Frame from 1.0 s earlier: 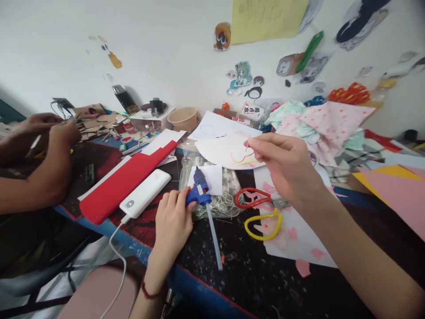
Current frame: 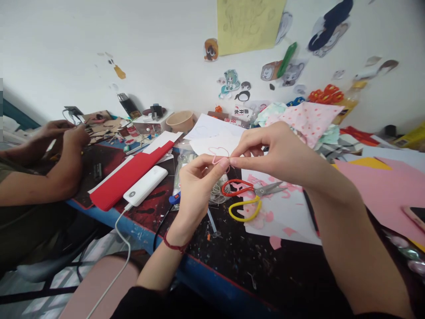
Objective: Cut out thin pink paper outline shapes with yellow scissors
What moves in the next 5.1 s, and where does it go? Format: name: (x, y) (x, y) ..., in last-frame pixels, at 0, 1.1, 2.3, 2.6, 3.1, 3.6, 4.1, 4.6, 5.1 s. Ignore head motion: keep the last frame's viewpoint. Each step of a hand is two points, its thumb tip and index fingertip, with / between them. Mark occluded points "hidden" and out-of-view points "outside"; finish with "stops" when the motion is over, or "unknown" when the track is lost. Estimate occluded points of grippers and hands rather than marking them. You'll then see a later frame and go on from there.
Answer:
thin pink paper outline: (222, 158) (273, 83) (319, 70) (323, 68) (325, 65) (325, 66) (324, 68) (325, 68) (320, 70)
left hand: (229, 160)/(225, 163) (290, 59)/(287, 87) (299, 68)/(297, 88) (304, 70)/(302, 90) (311, 68)/(303, 93) (311, 71)/(299, 96) (311, 74)/(299, 101) stops
right hand: (230, 161)/(234, 168) (264, 115)/(257, 114) (313, 101)/(318, 100) (318, 102)/(327, 97) (317, 105)/(322, 93) (317, 106)/(322, 92) (315, 108)/(319, 96) (317, 106)/(318, 97) (316, 106)/(318, 99)

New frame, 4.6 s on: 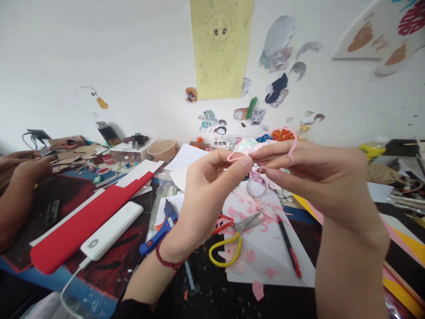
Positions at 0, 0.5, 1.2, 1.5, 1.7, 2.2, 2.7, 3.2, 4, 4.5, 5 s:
thin pink paper outline: (263, 152) (260, 153) (252, 154) (259, 155) (256, 155) (257, 155) (256, 155) (258, 155) stops
left hand: (255, 157)/(251, 174) (254, 155)/(249, 173) (253, 154)/(249, 167) (250, 154)/(248, 164) (252, 156)/(249, 167) (252, 156)/(250, 166) (248, 157)/(248, 168) (254, 159)/(249, 167) (259, 159)/(247, 166) (260, 160)/(247, 166) (253, 159)/(248, 171)
right hand: (265, 174)/(261, 173) (264, 174)/(262, 173) (254, 178)/(258, 166) (252, 176)/(254, 168) (255, 173)/(256, 173) (253, 173)/(259, 173) (253, 178)/(261, 175) (253, 172)/(257, 175) (254, 179)/(266, 181) stops

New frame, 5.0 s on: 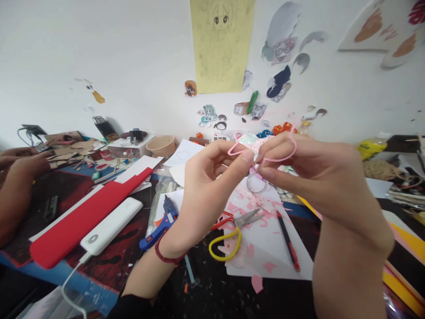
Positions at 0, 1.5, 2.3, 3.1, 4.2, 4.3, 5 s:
thin pink paper outline: (263, 147) (266, 141) (263, 141) (254, 155) (251, 137) (251, 137) (247, 136)
left hand: (256, 152)/(251, 165) (262, 165)/(259, 167) (262, 164)/(259, 167) (256, 159)/(251, 158) stops
right hand: (258, 172)/(268, 176) (263, 174)/(271, 178) (263, 170)/(271, 178) (267, 164)/(274, 165) (256, 170)/(260, 174) stops

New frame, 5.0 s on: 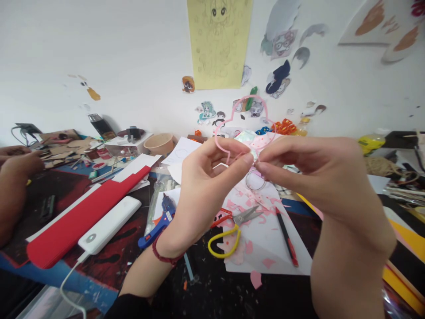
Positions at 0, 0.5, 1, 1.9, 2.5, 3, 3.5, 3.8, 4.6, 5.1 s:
thin pink paper outline: (246, 132) (256, 133) (256, 135) (261, 133) (265, 127) (262, 136) (262, 137) (261, 139) (256, 140) (253, 139)
left hand: (256, 156)/(250, 158) (258, 157)/(251, 158) (255, 156)/(249, 157) (264, 158)/(258, 170) (272, 163)/(264, 170) (266, 161)/(263, 170) (267, 162)/(265, 171) (267, 163)/(264, 169) (266, 162)/(264, 169) (264, 161)/(263, 167)
right hand: (257, 167)/(259, 171) (250, 172)/(256, 169) (254, 174)/(257, 163) (263, 166)/(268, 168) (265, 168)/(271, 172) (266, 168)/(271, 172) (267, 166)/(272, 172) (268, 167)/(274, 173) (266, 166)/(272, 171) (264, 165)/(269, 169)

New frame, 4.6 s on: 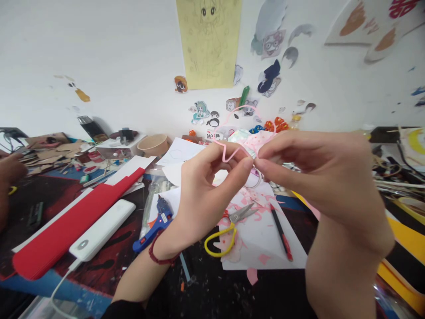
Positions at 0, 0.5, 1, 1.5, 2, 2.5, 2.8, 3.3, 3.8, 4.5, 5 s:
thin pink paper outline: (244, 138) (242, 138) (242, 136) (241, 136) (240, 131) (236, 139) (238, 131) (241, 140) (230, 138) (238, 153) (245, 152)
left hand: (255, 160)/(253, 167) (253, 159)/(252, 165) (254, 157)/(252, 166) (253, 153)/(250, 162) (250, 155)/(244, 167) (254, 153)/(245, 163) (244, 149)/(236, 159) (248, 152)/(238, 162) (244, 148)/(233, 159) (242, 150)/(231, 171) (233, 146)/(240, 168)
right hand: (256, 164)/(261, 169) (253, 163)/(258, 167) (255, 160)/(257, 164) (251, 165)/(255, 167) (249, 167)/(251, 165) (251, 161)/(255, 167) (254, 164)/(251, 163) (255, 152)/(251, 154) (248, 164)/(248, 160) (255, 153)/(245, 144) (258, 151)/(259, 149)

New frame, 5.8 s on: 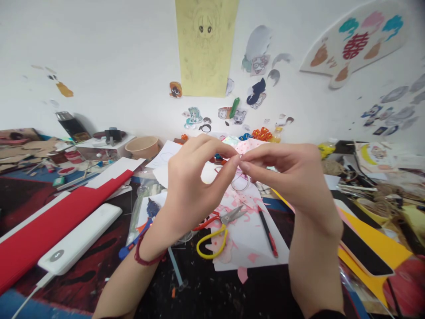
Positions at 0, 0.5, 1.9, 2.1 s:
thin pink paper outline: (234, 169) (229, 172) (226, 169) (225, 169)
right hand: (240, 166)/(239, 167) (239, 166)/(238, 161) (247, 159)/(242, 157) (244, 157)/(239, 157)

